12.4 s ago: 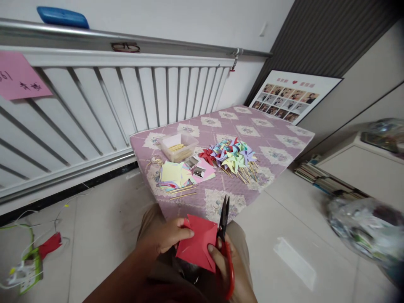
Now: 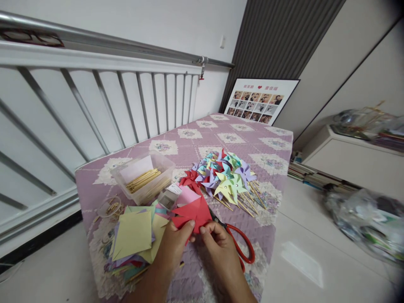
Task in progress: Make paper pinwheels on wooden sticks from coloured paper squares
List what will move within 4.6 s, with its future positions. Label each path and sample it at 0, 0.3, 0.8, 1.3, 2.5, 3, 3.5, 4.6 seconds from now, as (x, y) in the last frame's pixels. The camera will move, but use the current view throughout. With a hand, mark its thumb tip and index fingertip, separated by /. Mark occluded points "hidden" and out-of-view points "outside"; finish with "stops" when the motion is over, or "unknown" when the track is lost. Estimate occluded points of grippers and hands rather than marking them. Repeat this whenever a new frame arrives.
red paper square: (193, 215) (194, 215) (199, 223) (206, 235) (207, 229) (209, 220) (199, 222) (191, 220)
left hand: (194, 220)/(195, 222) (194, 222)/(195, 224) (194, 226)/(194, 226) (200, 237)/(204, 238) (199, 226)/(200, 222) (209, 231)/(207, 225) (199, 224)/(199, 218) (195, 219)/(194, 214)
right hand: (200, 226)/(202, 237) (201, 225)/(203, 236) (218, 218)/(218, 217) (207, 234)/(203, 227) (207, 227)/(206, 226) (212, 220)/(210, 219) (202, 224)/(200, 222) (203, 241)/(197, 235)

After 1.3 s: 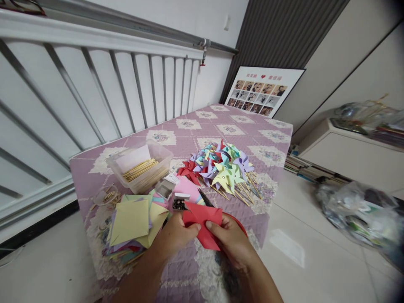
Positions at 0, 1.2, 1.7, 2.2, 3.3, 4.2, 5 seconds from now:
red paper square: (203, 222) (204, 217) (206, 208) (196, 209) (189, 208) (193, 210) (192, 209)
left hand: (197, 224)/(201, 225) (196, 214)/(198, 210) (206, 219)/(204, 213) (197, 211)/(197, 206) (193, 207)/(192, 202) (197, 212)/(197, 210) (194, 212)/(196, 215)
right hand: (204, 221)/(200, 215) (205, 214)/(203, 213) (210, 208)/(207, 208) (199, 212)/(198, 210) (200, 228)/(194, 223) (203, 215)/(204, 226) (215, 210)/(217, 206)

